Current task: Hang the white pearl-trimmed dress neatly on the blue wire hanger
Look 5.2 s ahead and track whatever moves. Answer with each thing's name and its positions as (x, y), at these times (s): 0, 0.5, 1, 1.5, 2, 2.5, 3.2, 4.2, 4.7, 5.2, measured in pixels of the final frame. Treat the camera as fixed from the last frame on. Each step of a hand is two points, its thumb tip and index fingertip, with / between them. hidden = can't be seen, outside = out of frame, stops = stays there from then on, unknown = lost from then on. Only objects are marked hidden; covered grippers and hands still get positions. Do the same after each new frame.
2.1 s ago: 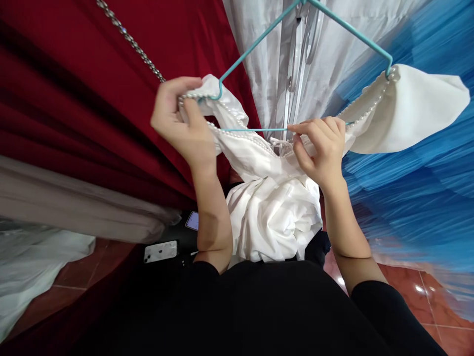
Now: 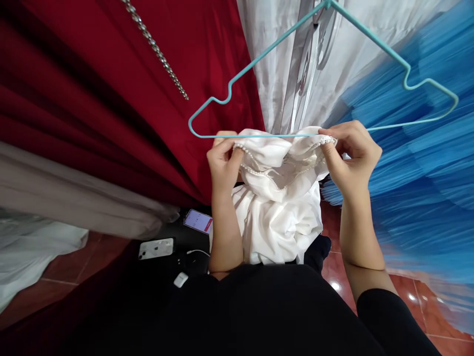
white pearl-trimmed dress: (277, 195) (275, 195) (277, 198) (287, 197) (289, 190) (284, 194) (277, 196) (282, 198) stops
blue wire hanger: (318, 133) (315, 133) (317, 132) (313, 134) (300, 139) (292, 138) (290, 137) (279, 139) (266, 141) (283, 138)
left hand: (246, 143)/(247, 144) (177, 107)/(169, 91) (253, 107)/(253, 104) (252, 126)/(267, 137) (241, 124)/(246, 143) (244, 125)/(248, 144) (236, 132)/(218, 115) (252, 141)/(257, 135) (246, 132)/(246, 133) (248, 129)/(251, 130)
right hand: (322, 139)/(319, 135) (322, 137)/(317, 134) (321, 135)/(316, 134) (333, 143)/(326, 132) (450, 108)/(461, 111) unknown

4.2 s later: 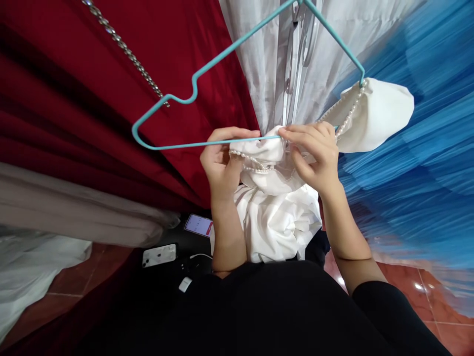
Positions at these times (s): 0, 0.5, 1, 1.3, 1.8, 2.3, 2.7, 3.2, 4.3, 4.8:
blue wire hanger: (268, 137) (254, 140) (272, 136) (279, 134) (297, 129) (299, 128) (297, 127) (284, 133) (283, 130) (288, 132)
left hand: (241, 141)/(246, 135) (233, 132)/(234, 133) (236, 129)/(240, 130) (244, 134)/(246, 132) (184, 147)/(174, 136) (182, 71)/(176, 35) (259, 129)/(271, 138) (238, 126)/(238, 137) (242, 135)/(258, 138) (220, 113)/(199, 70)
right hand: (294, 147)/(275, 134) (369, 95)/(367, 76) (336, 157)/(327, 154) (314, 133)/(301, 125) (317, 135)/(310, 132) (316, 136)/(311, 134) (313, 140)/(310, 134) (380, 132)/(389, 140) (290, 141)/(286, 125) (299, 137)/(289, 134)

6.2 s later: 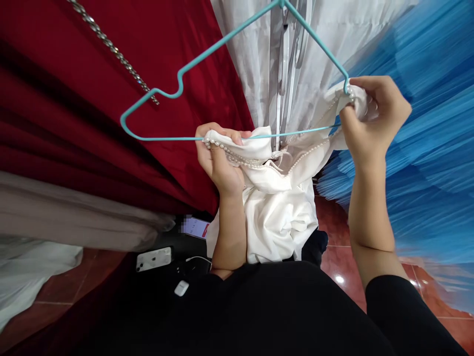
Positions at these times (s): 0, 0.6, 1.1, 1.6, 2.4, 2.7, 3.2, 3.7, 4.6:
white pearl-trimmed dress: (277, 195) (273, 193) (275, 195) (266, 195) (267, 196) (271, 196) (277, 192) (276, 188) (275, 192)
blue wire hanger: (258, 136) (251, 136) (271, 134) (301, 129) (301, 128) (298, 128) (282, 135) (270, 135) (273, 134)
left hand: (213, 128)/(221, 133) (208, 125)/(217, 132) (217, 122)/(227, 131) (209, 144)/(202, 144) (187, 59)/(196, 54) (234, 124)/(257, 146) (222, 121)/(230, 134) (221, 123)/(227, 141) (223, 121)/(230, 141)
right hand: (349, 105)/(348, 85) (371, 104)/(364, 100) (323, 155)/(312, 151) (319, 131)/(310, 131) (314, 133)/(306, 131) (311, 135)/(303, 130) (371, 140)/(376, 135) (412, 98)/(423, 83) (392, 82)/(411, 49)

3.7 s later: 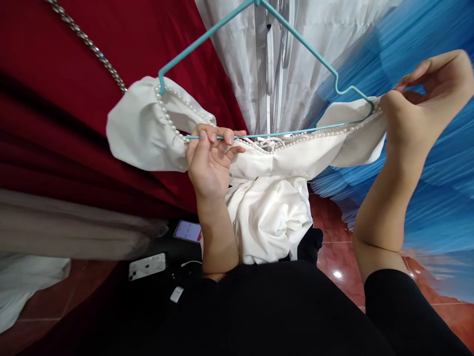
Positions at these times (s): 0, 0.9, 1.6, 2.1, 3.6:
white pearl-trimmed dress: (268, 188) (267, 192) (258, 193) (259, 189) (265, 194)
blue wire hanger: (259, 135) (262, 134) (266, 134) (269, 131) (239, 136)
left hand: (208, 125)/(216, 143) (211, 122)/(219, 142) (178, 136)/(216, 149) (169, 109)/(188, 91) (199, 127)/(207, 132)
right hand: (394, 96)/(403, 81) (371, 82)/(385, 49) (275, 146)/(263, 136) (279, 141)/(265, 133) (366, 98)/(359, 96)

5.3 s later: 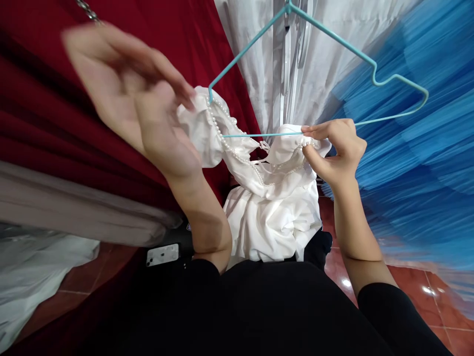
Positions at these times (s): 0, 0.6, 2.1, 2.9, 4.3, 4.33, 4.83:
blue wire hanger: (296, 133) (284, 133) (274, 138) (280, 132) (265, 135) (265, 136) (260, 137)
right hand: (305, 142)/(307, 145) (304, 157)/(311, 160) (371, 71)/(375, 75) (284, 138)/(276, 134) (330, 120)/(330, 97) (340, 114)/(347, 86) (383, 106)/(378, 104)

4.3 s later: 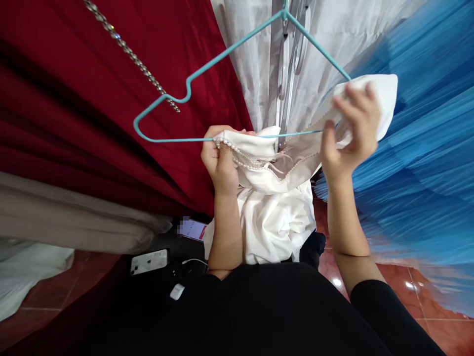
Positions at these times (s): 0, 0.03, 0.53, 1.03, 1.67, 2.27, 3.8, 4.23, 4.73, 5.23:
blue wire hanger: (263, 137) (263, 138) (258, 138) (281, 137) (286, 136) (294, 135) (270, 138) (276, 138) (277, 136) (267, 133)
left hand: (229, 134)/(234, 136) (228, 134)/(233, 136) (223, 135)/(230, 135) (231, 132)/(238, 135) (158, 143)/(146, 131) (181, 57)/(175, 27) (226, 131)/(232, 143) (228, 134)/(242, 139) (218, 120)/(187, 86) (170, 81)/(195, 98)
right hand: (326, 124)/(326, 102) (335, 119)/(342, 93) (373, 113)/(369, 111) (303, 144)/(294, 138) (303, 138)/(302, 140) (302, 139)/(303, 141) (365, 79)/(373, 71) (283, 148)/(281, 138) (288, 148)/(275, 137) (288, 143)/(274, 134)

